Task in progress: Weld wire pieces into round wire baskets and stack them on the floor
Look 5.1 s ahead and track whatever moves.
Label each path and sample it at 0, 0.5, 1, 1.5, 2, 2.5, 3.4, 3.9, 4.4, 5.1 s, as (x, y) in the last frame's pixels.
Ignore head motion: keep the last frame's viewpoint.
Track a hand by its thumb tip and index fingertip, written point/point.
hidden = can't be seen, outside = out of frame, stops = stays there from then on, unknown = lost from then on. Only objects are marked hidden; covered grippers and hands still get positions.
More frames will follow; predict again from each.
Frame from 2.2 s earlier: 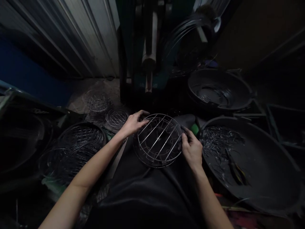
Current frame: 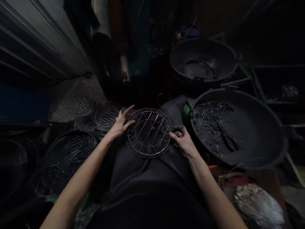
round wire basket frame: (149, 134) (151, 132) (152, 135) (151, 135) (153, 134) (148, 131) (135, 122) (157, 108) (153, 109) (140, 115)
round wire grate with parallel bars: (149, 132) (149, 131) (149, 132) (150, 132) (149, 132) (149, 129) (132, 125) (150, 111) (145, 112) (131, 110)
left hand: (135, 120)/(132, 105) (136, 120)/(132, 105) (143, 117)/(143, 97) (146, 116)/(145, 95) (140, 111)/(139, 95) (140, 116)/(139, 94) (114, 119)/(103, 98) (122, 115)/(107, 87) (121, 114)/(102, 91) (104, 95)/(96, 85)
right hand: (170, 131)/(175, 128) (169, 143)/(178, 137) (170, 139)/(179, 133) (173, 140)/(182, 134) (174, 140)/(183, 133) (179, 143)/(189, 136) (150, 134)/(169, 118) (169, 122)/(193, 105) unknown

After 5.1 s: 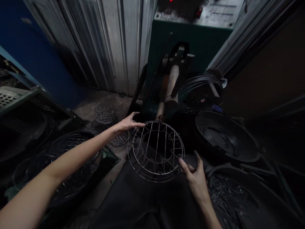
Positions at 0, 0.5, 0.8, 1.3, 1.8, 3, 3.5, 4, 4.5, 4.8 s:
round wire basket frame: (156, 153) (155, 148) (155, 148) (155, 147) (152, 144) (136, 159) (131, 159) (137, 166) (137, 169) (137, 163)
round wire grate with parallel bars: (158, 148) (156, 144) (157, 143) (156, 143) (152, 141) (134, 159) (130, 158) (138, 166) (139, 165) (136, 162)
left hand: (146, 125)/(140, 113) (145, 122)/(141, 111) (145, 121)/(142, 110) (146, 122)/(142, 110) (146, 120)/(142, 108) (109, 158)/(99, 147) (107, 162)/(95, 155) (109, 174)/(97, 165) (128, 143)/(126, 134) (131, 145)/(131, 133)
right hand: (179, 160)/(195, 153) (173, 155)/(192, 150) (174, 155)/(192, 151) (173, 155)/(190, 151) (171, 154)/(185, 150) (170, 148)/(167, 142) (150, 171)/(160, 164) (151, 177)/(172, 168) (153, 177)/(172, 171) (155, 183)/(171, 183)

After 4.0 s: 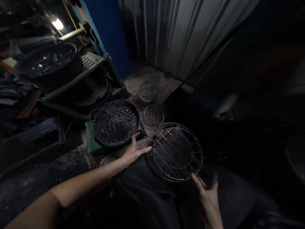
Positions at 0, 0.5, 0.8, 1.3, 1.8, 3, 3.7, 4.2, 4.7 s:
round wire basket frame: (175, 152) (171, 154) (173, 149) (177, 150) (199, 146) (209, 159) (210, 158) (216, 152) (217, 151)
round wire grate with parallel bars: (177, 153) (175, 152) (172, 147) (178, 149) (201, 145) (211, 159) (217, 155) (221, 149) (222, 149)
left hand: (150, 146)/(139, 133) (172, 127)/(170, 117) (174, 130)/(174, 117) (175, 129)/(177, 114) (184, 124)/(178, 101) (192, 132)/(187, 112) (197, 124)/(188, 105) (200, 121)/(190, 101) (202, 122)/(190, 101)
right hand: (190, 171)/(215, 175) (189, 171)/(211, 176) (190, 177)/(203, 185) (192, 176)/(204, 181) (226, 171)/(256, 179) (233, 190)/(275, 199) (255, 184)/(297, 197) (261, 178)/outside (266, 178)/outside

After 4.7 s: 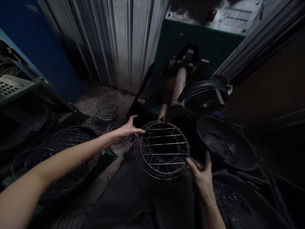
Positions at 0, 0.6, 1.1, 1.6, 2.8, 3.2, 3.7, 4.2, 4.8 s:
round wire basket frame: (162, 151) (165, 150) (170, 151) (168, 151) (166, 150) (166, 150) (156, 166) (137, 167) (144, 150)
round wire grate with parallel bars: (164, 148) (168, 146) (173, 144) (169, 144) (164, 144) (162, 143) (155, 162) (133, 163) (140, 147)
left hand: (146, 132)/(137, 116) (148, 135)/(137, 120) (152, 136)/(139, 123) (151, 135)/(138, 122) (150, 135)/(137, 121) (147, 133)/(137, 122) (133, 146)/(135, 135) (116, 141)/(117, 133) (129, 193)/(129, 190)
right hand: (187, 158)/(208, 153) (190, 153)/(206, 145) (196, 148)/(208, 139) (195, 150)/(206, 141) (192, 151)/(202, 143) (191, 152)/(200, 142) (174, 178)/(185, 168) unknown

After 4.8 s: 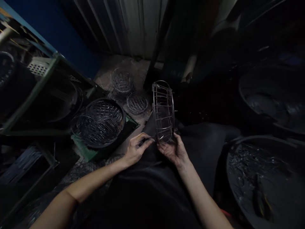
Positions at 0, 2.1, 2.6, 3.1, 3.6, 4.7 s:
round wire basket frame: (164, 113) hidden hidden (180, 135) (179, 129) (182, 130)
round wire grate with parallel bars: (159, 113) (156, 119) (112, 86) (123, 79) stops
left hand: (153, 143)/(153, 142) (140, 104)/(141, 104) (101, 70)/(98, 71) (165, 117)/(170, 108) (163, 111)/(163, 106) (164, 120)/(164, 114)

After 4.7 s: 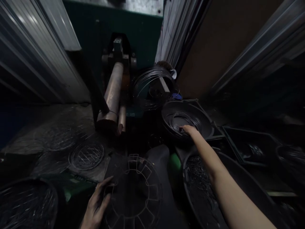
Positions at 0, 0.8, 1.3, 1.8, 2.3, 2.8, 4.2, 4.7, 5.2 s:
round wire basket frame: (134, 192) (119, 223) (130, 200) (132, 196) (129, 193) (131, 192) (133, 197) stops
plain wire ring: (183, 125) (161, 159) (131, 204) (133, 198) (128, 194) (131, 192) (133, 199) stops
left hand: (108, 193)/(110, 179) (96, 189)/(106, 169) (99, 178)/(105, 169) (105, 179)/(110, 171) (102, 182)/(109, 171) (103, 182)/(110, 172) (90, 193)/(90, 180) outside (122, 158)/(124, 149)

